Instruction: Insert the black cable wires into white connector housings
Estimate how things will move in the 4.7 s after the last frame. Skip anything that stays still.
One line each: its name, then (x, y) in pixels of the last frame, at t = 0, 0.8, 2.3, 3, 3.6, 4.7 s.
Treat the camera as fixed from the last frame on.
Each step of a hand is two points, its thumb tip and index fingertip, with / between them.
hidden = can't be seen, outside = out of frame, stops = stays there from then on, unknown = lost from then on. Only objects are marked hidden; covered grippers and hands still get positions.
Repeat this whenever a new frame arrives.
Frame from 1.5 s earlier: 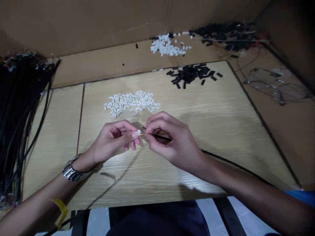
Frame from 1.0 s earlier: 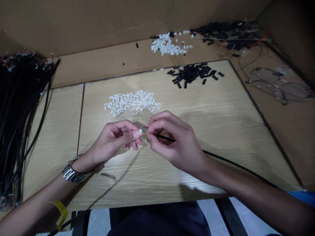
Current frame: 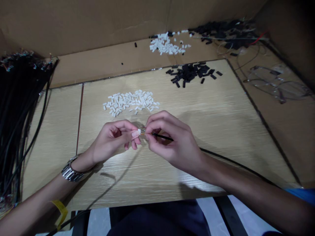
black cable with wire ends: (221, 157) (219, 155) (217, 157) (222, 160) (162, 148) (140, 136)
white connector housing: (139, 132) (140, 131) (137, 138) stops
left hand: (141, 133)/(138, 138) (142, 133)/(139, 138) (137, 139)/(136, 148) (138, 137)/(137, 144) (138, 141)/(138, 146) (139, 137)/(138, 138)
right hand: (149, 136)/(148, 139) (149, 135)/(145, 139) (146, 139)/(143, 142) (145, 136)/(142, 133) (142, 131)/(146, 140) (140, 134)/(142, 139)

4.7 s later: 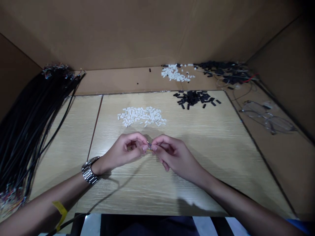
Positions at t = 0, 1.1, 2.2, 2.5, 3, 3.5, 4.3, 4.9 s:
black cable with wire ends: (150, 147) (223, 183) (151, 146) (149, 147) (150, 148) (151, 147) (149, 146) (232, 190)
white connector housing: (146, 148) (145, 146) hidden hidden hidden hidden hidden (140, 152)
left hand: (149, 147)/(148, 148) (149, 145)/(148, 143) (149, 145)/(151, 139) (149, 145)/(149, 145) (150, 145)/(149, 145) (148, 145)/(147, 145) (148, 147)/(148, 145) (146, 140)/(148, 135)
right hand: (151, 145)/(151, 150) (149, 148)/(151, 150) (150, 145)/(153, 147) (149, 147)/(152, 147) (149, 148)/(152, 149) (149, 147)/(156, 146) (147, 150)/(151, 149) (147, 152)/(147, 156)

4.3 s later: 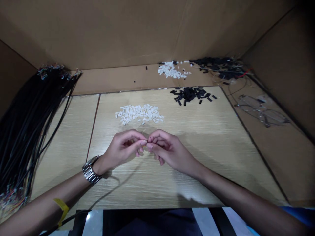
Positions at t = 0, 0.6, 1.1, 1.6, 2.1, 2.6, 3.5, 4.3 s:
black cable with wire ends: (147, 142) (227, 180) (232, 173) (223, 170) (218, 168) (217, 168) (212, 165) (223, 169)
white connector housing: hidden (139, 148) (143, 143) (143, 144) (144, 144) (144, 144) (148, 144) (143, 139)
left hand: (146, 143)/(146, 142) (144, 137)/(146, 132) (145, 145)/(146, 146) (143, 145)/(143, 150) (144, 144)/(143, 149) (146, 145)/(143, 150) (149, 146)/(146, 152) (144, 140)/(143, 145)
right hand: (146, 147)/(149, 145) (145, 148)/(146, 152) (151, 143)/(151, 146) (154, 148)/(153, 151) (154, 147)/(151, 151) (153, 147)/(150, 150) (153, 147)/(151, 151) (154, 142)/(151, 144)

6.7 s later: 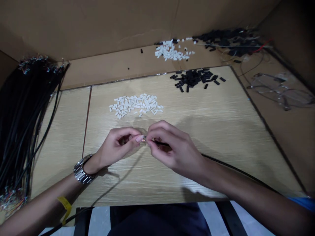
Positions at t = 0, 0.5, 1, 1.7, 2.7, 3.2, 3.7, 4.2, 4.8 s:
black cable with wire ends: (222, 163) (230, 168) (227, 165) (225, 167) (143, 144) (146, 143) (148, 144) (240, 175) (240, 175)
white connector housing: (142, 138) (141, 138) (142, 137) (143, 139) (140, 146) (140, 151) (143, 152) (138, 148) (137, 150)
left hand: (143, 138)/(142, 143) (141, 138)/(141, 144) (141, 138)/(142, 144) (142, 140)/(142, 146) (141, 148)/(141, 148) (141, 152)/(142, 154) (141, 152)/(140, 157) (144, 140)/(142, 141) (143, 141)/(144, 139)
right hand: (151, 142)/(147, 145) (151, 139)/(147, 141) (149, 139)/(147, 141) (148, 140)/(146, 142) (144, 140)/(147, 153) (146, 140)/(148, 147) (145, 134)/(149, 141) (144, 140)/(145, 144) (145, 142)/(146, 148)

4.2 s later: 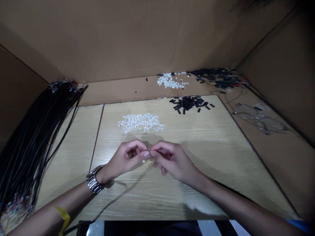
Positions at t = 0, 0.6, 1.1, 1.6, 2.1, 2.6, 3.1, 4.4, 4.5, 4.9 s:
black cable with wire ends: (226, 187) (227, 187) (228, 188) (155, 162) (152, 158) (151, 156) (153, 155) (223, 183) stops
white connector housing: (144, 161) (143, 162) (146, 156) (145, 163) (145, 159) (148, 160) (149, 156) stops
right hand: (149, 153)/(150, 158) (150, 156)/(151, 161) (151, 150)/(152, 154) (148, 154)/(150, 149) (149, 151)/(150, 150) (151, 152)/(152, 150) (152, 150)/(151, 152) (152, 153)/(151, 157) (152, 153)/(150, 157) (152, 149)/(150, 154)

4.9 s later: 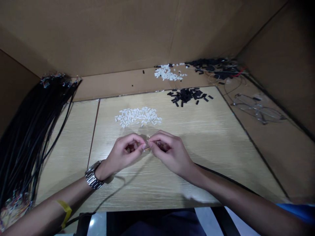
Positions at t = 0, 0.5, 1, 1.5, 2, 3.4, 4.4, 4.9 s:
black cable with wire ends: (218, 173) (219, 174) (218, 173) (215, 171) (216, 165) (223, 171) (210, 162) (211, 162)
left hand: (146, 146)/(144, 146) (145, 145)/(144, 145) (145, 146)/(144, 146) (144, 146)/(144, 142) (140, 146)/(143, 144) (147, 150)/(146, 155) (145, 147)/(147, 162) (148, 155)/(146, 158)
right hand: (149, 143)/(148, 147) (149, 142)/(147, 146) (148, 145)/(148, 146) (147, 146)/(147, 147) (150, 146)/(147, 148) (151, 147)/(151, 149) (153, 153)/(151, 154) (153, 155)/(152, 156)

